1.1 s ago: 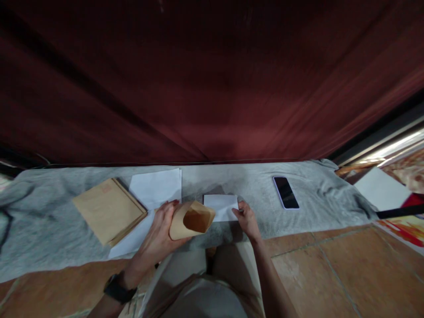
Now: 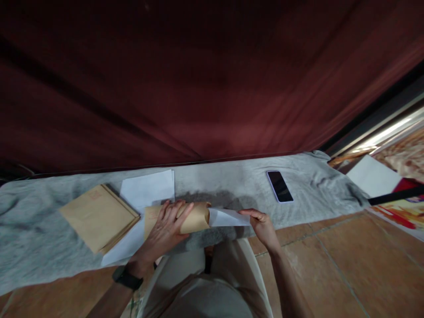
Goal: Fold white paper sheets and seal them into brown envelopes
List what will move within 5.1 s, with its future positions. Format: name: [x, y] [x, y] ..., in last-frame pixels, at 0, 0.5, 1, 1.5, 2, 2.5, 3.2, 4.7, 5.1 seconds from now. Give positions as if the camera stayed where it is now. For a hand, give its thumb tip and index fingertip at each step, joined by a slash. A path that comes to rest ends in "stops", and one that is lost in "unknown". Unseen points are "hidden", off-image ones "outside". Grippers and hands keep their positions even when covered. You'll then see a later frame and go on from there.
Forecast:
brown envelope: [178, 218] [186, 219] [196, 218] [199, 214] [206, 198] [209, 194] [210, 191] [208, 188] [208, 188]
left hand: [187, 228]/[192, 205] [194, 228]/[200, 206] [197, 227]/[211, 207] [203, 226]/[214, 206] [205, 220]/[204, 219] [217, 215]/[213, 214] [205, 205]/[203, 198] [207, 218]/[213, 212] [208, 224]/[217, 215]
right hand: [248, 217]/[240, 215] [235, 216]/[233, 224] [225, 216]/[220, 223] [227, 213]/[225, 225] [231, 207]/[227, 218] [228, 210]/[223, 213] [228, 214]/[224, 215] [222, 215]/[216, 210] [221, 210]/[217, 209]

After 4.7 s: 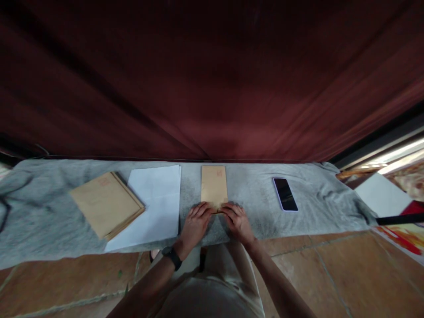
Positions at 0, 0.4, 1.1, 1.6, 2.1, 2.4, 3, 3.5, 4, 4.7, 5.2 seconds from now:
brown envelope: [214, 187] [213, 187] [213, 187] [213, 188] [213, 189] [214, 188] [213, 190] [215, 189] [228, 189] [222, 193] [221, 192]
left hand: [210, 217]/[216, 212] [210, 223]/[220, 215] [211, 230]/[214, 213] [217, 230]/[219, 211] [212, 234]/[209, 213] [216, 233]/[216, 214] [210, 227]/[209, 215] [208, 211]/[204, 195] [219, 211]/[215, 199] [209, 216]/[211, 206] [226, 242]/[224, 219]
right hand: [225, 215]/[220, 210] [225, 211]/[221, 210] [213, 228]/[213, 210] [221, 228]/[219, 212] [218, 227]/[216, 213] [220, 226]/[215, 212] [220, 226]/[219, 212] [219, 222]/[218, 209] [228, 210]/[224, 212] [221, 230]/[218, 217] [231, 232]/[226, 218]

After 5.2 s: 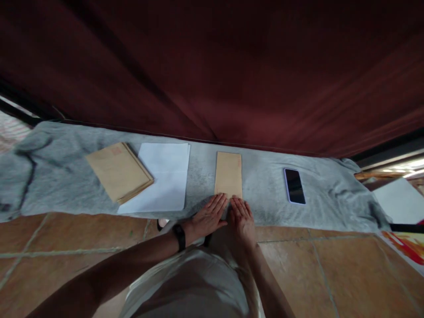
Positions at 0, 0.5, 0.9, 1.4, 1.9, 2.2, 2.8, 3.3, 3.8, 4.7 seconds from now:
brown envelope: [229, 175] [229, 176] [228, 176] [230, 175] [237, 171] [239, 174] [268, 176] [271, 180] stops
left hand: [228, 222]/[228, 201] [224, 220]/[228, 202] [225, 222]/[227, 202] [219, 215]/[228, 203] [224, 222]/[231, 203] [226, 198]/[223, 189] [263, 200]/[260, 197] [256, 206]/[250, 204] [249, 210]/[244, 208] [180, 201]/[177, 186]
right hand: [234, 214]/[230, 200] [229, 213]/[227, 200] [236, 210]/[237, 199] [239, 197]/[240, 198] [244, 198]/[246, 197] [250, 197]/[250, 197] [277, 196]/[272, 203] [283, 197]/[277, 202] [281, 198]/[278, 204] [219, 198]/[214, 195]

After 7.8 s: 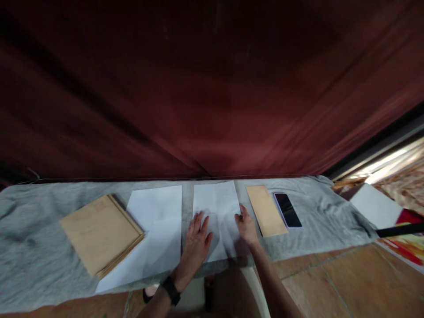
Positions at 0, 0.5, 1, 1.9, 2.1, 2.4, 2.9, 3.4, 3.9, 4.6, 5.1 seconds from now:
white paper sheet: [218, 218] [220, 217] [220, 215] [220, 219] [220, 218] [220, 219] [221, 220] [222, 221] [221, 222] [220, 223] [220, 229]
left hand: [208, 232]/[209, 218] [216, 225]/[218, 210] [213, 224]/[213, 211] [212, 206]/[211, 197] [214, 219]/[217, 207] [213, 238]/[213, 222] [222, 260]/[222, 239] [217, 269]/[221, 249] [211, 269]/[216, 249] [216, 260]/[226, 247] [207, 263]/[218, 254]
right hand: [238, 215]/[238, 207] [218, 218]/[217, 208] [221, 213]/[221, 201] [228, 196]/[230, 186] [222, 210]/[222, 198] [225, 231]/[225, 216] [232, 237]/[233, 222] [230, 258]/[227, 239] [237, 262]/[232, 245] [239, 259]/[232, 246] [248, 257]/[237, 248]

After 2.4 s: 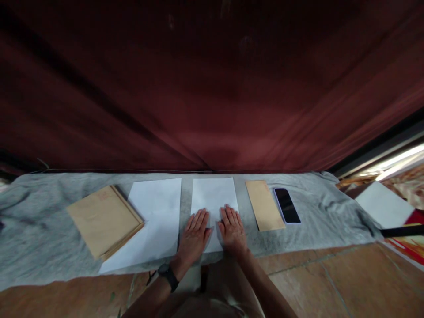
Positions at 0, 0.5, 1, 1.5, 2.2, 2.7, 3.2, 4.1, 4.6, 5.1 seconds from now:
white paper sheet: [215, 212] [215, 213] [216, 213] [215, 213] [215, 213] [214, 217] [215, 218] [215, 210] [215, 205] [214, 203]
left hand: [209, 230]/[210, 215] [217, 251]/[218, 231] [212, 260]/[216, 241] [206, 259]/[211, 240] [212, 251]/[222, 239] [203, 253]/[214, 246] [191, 246]/[194, 245] [195, 216]/[195, 223] [195, 207]/[194, 213] [195, 203]/[193, 204]
right hand: [221, 224]/[222, 210] [228, 230]/[230, 216] [225, 250]/[223, 232] [231, 254]/[228, 238] [234, 251]/[228, 239] [243, 250]/[233, 241] [241, 242]/[236, 240] [236, 212]/[236, 218] [234, 207]/[237, 208] [234, 202]/[238, 204]

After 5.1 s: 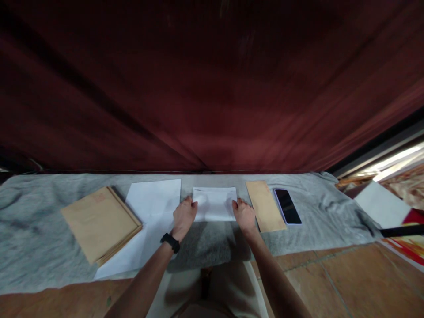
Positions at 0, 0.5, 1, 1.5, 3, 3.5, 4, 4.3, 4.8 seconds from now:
left hand: [194, 203]/[193, 204] [194, 201]/[190, 200] [195, 200]/[191, 199] [196, 200]/[193, 197] [214, 211]/[214, 199] [207, 210]/[204, 197] [217, 214]/[217, 202] [219, 216]/[218, 203] [206, 218]/[207, 203]
right hand: [234, 202]/[238, 204] [233, 199]/[237, 201] [233, 198]/[238, 197] [235, 197]/[238, 192] [229, 205]/[233, 195] [223, 204]/[225, 193] [227, 199]/[228, 191] [225, 190]/[225, 188] [235, 203]/[235, 208]

